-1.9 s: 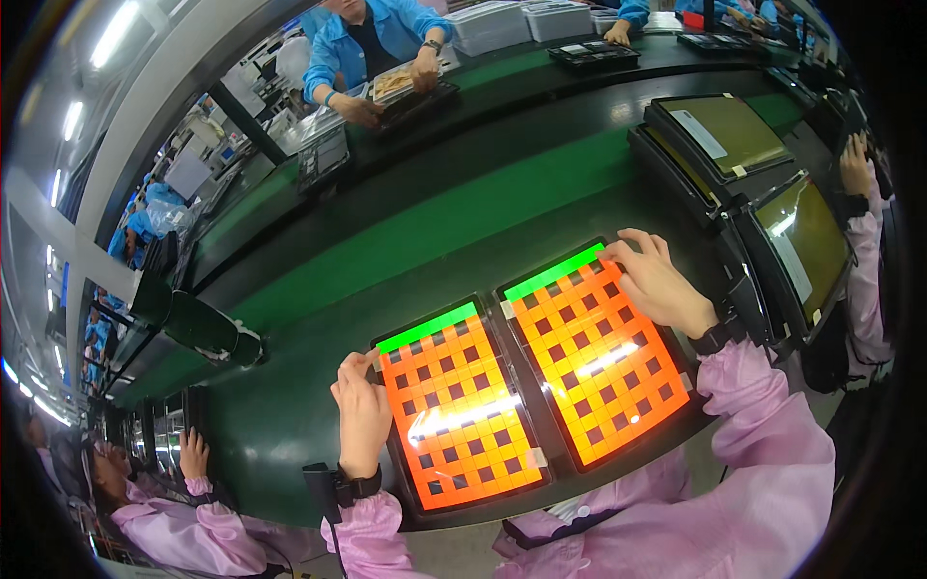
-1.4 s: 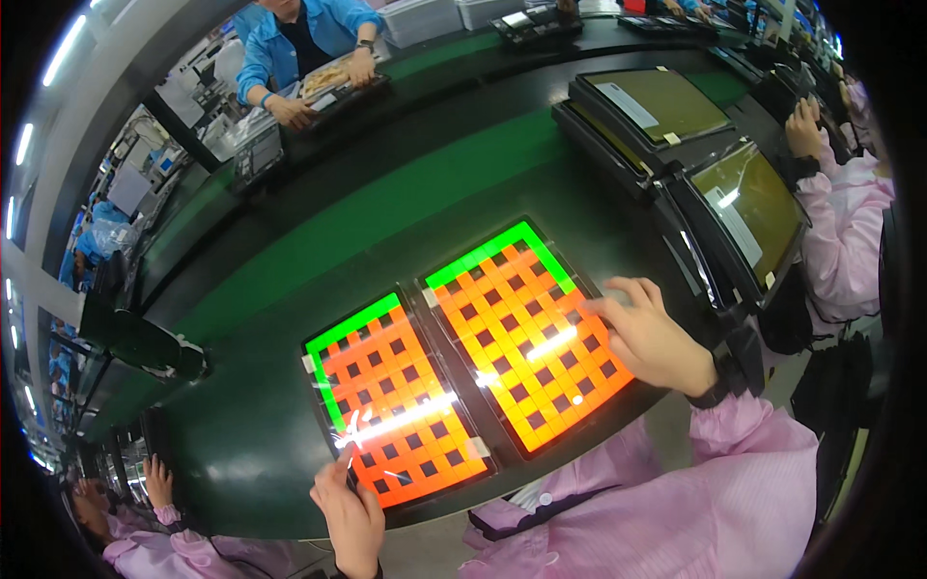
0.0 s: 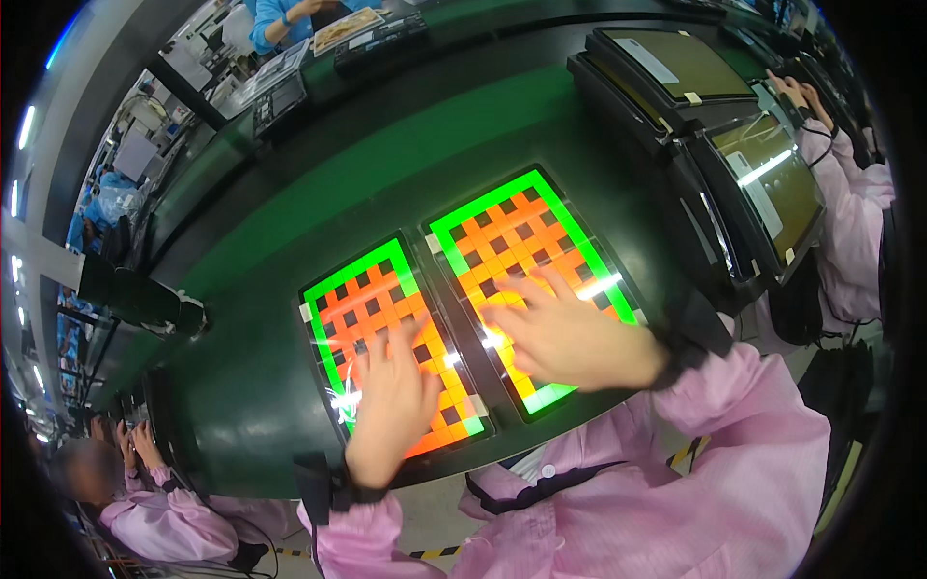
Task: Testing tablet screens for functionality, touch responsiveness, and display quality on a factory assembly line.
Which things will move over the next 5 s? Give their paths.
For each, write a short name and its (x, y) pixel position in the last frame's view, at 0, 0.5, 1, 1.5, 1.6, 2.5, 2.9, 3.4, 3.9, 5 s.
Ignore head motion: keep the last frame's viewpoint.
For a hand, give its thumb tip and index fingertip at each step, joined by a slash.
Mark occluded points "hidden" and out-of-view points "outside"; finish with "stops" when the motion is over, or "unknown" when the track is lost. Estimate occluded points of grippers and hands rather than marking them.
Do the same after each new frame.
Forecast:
left hand: (422, 374)/(418, 325) (429, 496)/(415, 457) (384, 361)/(372, 311) (355, 365)/(340, 322) (400, 362)/(391, 315) (423, 432)/(414, 389) (422, 457)/(420, 414) (327, 366)/(319, 323) (379, 477)/(370, 424) (373, 333)/(365, 284)
right hand: (514, 350)/(505, 319) (577, 434)/(552, 405) (523, 269)/(506, 243) (541, 263)/(542, 250) (511, 310)/(517, 301) (559, 368)/(537, 340) (574, 401)/(549, 372) (622, 307)/(596, 277) (507, 257)/(480, 229) (614, 397)/(589, 361)

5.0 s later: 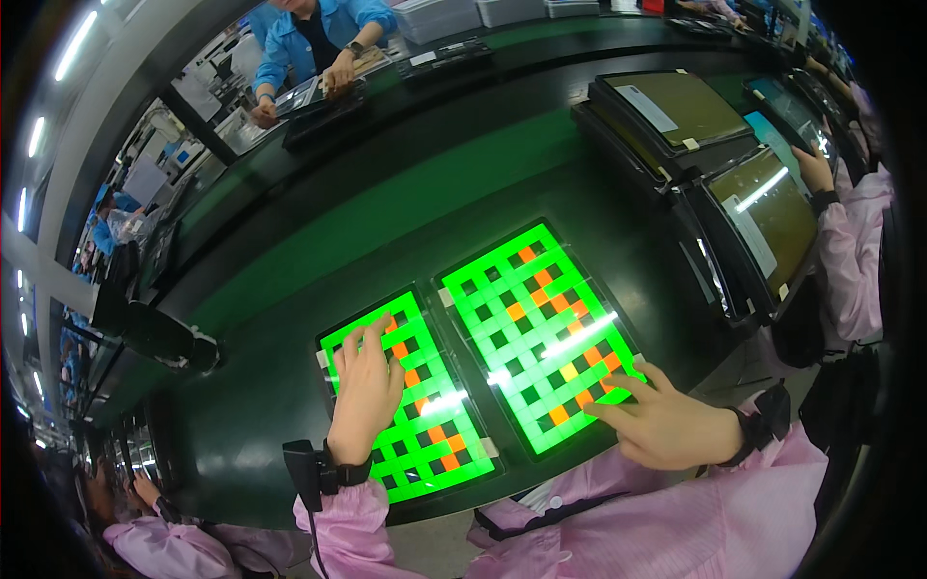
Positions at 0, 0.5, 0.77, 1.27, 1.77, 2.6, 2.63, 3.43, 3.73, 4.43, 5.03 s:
black tray holding two tablets: (472, 368) (472, 368) (472, 368) (472, 368) (472, 368) (472, 368) (458, 368) (292, 412) stops
black tray holding two tablets: (720, 159) (720, 159) (720, 159) (720, 159) (720, 159) (720, 159) (720, 159) (720, 159) (720, 159) (725, 166) (720, 201)
left hand: (393, 373)/(386, 327) outside/(528, 559) unknown
right hand: (620, 431)/(597, 400) (598, 322)/(579, 287) (628, 395)/(605, 362) (641, 369)/(619, 338) (615, 431)/(582, 402) (642, 337)/(628, 297) (636, 339)/(621, 300) (691, 354)/(693, 326) (815, 261)/(816, 246) (825, 236)/(811, 230) (793, 335)/(777, 334)

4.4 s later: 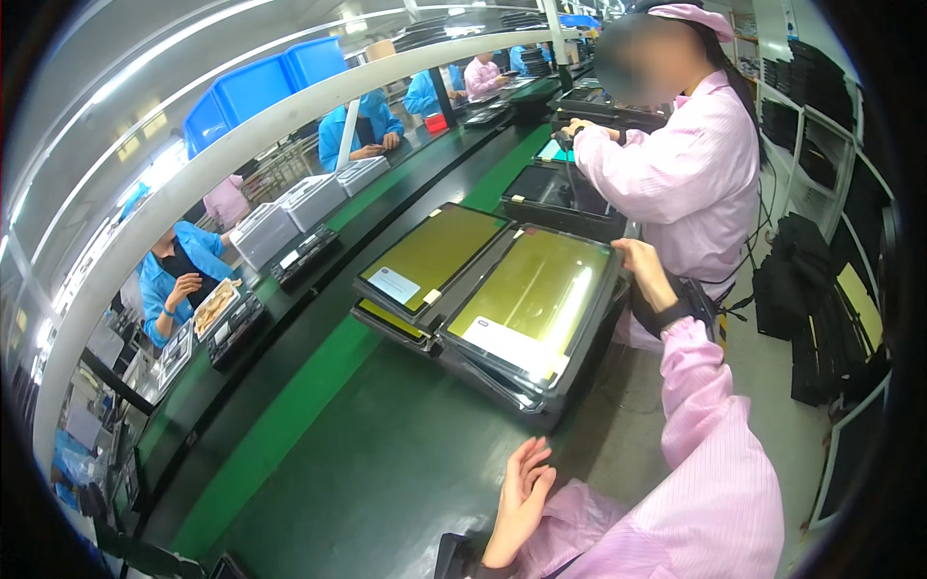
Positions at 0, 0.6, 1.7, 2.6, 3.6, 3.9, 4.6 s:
black tray holding two tablets: (481, 281) (454, 340) (348, 517) stops
left hand: (553, 472)/(534, 439) (476, 470)/(436, 449) outside outside outside outside outside
right hand: (624, 239)/(611, 245) (619, 366)/(600, 379) (443, 380)/(433, 356) (454, 445)/(433, 423) (475, 556)/(442, 554) (448, 522)/(416, 512) (407, 459)/(379, 450)

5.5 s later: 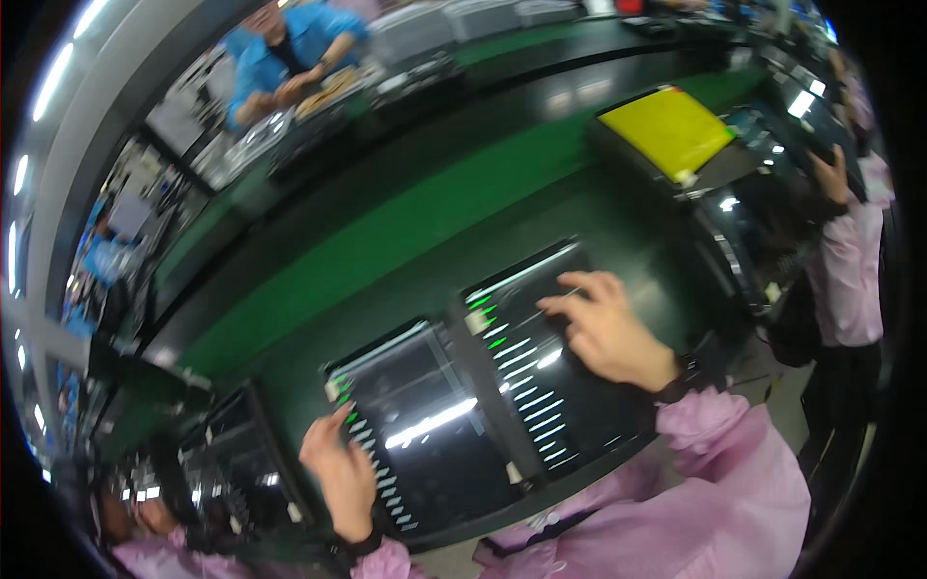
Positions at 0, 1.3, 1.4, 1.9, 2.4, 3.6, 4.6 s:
black tablet with protective film: (753, 239) (753, 239) (753, 239) (753, 239) (753, 239) (754, 238) (730, 234)
left hand: (351, 450)/(333, 419) (287, 462)/(283, 451) (287, 464)/(284, 453) (290, 464)/(285, 455) (290, 464)/(285, 453) (284, 466)/(281, 453) (288, 471)/(286, 458)
right hand: (579, 333)/(556, 305) (722, 130)/(708, 109) (726, 129)/(713, 114) (728, 146)/(710, 134) (713, 173)/(693, 163) (812, 277)/(811, 261) (790, 255)/(798, 242)

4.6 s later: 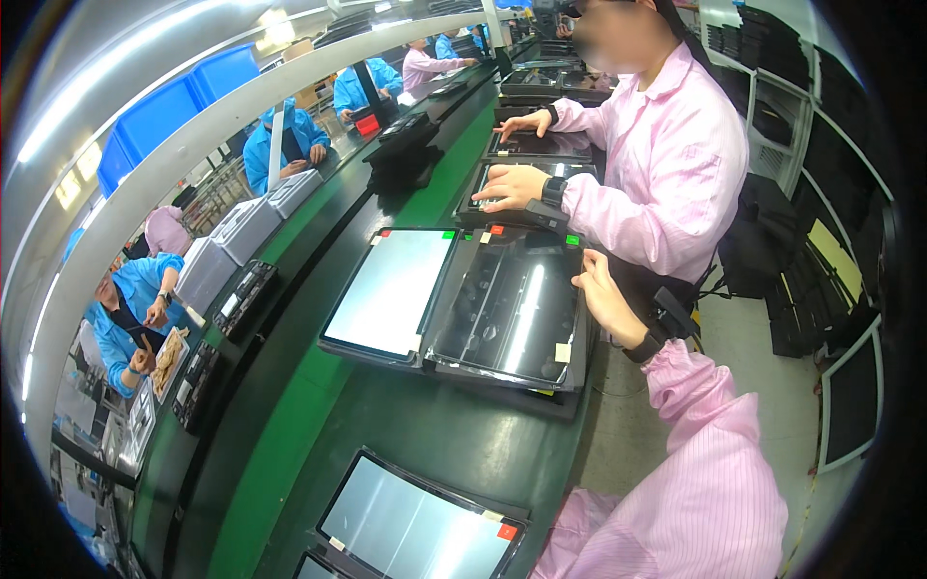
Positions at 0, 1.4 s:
right hand: (576, 277)/(584, 251) (597, 235)/(599, 221)

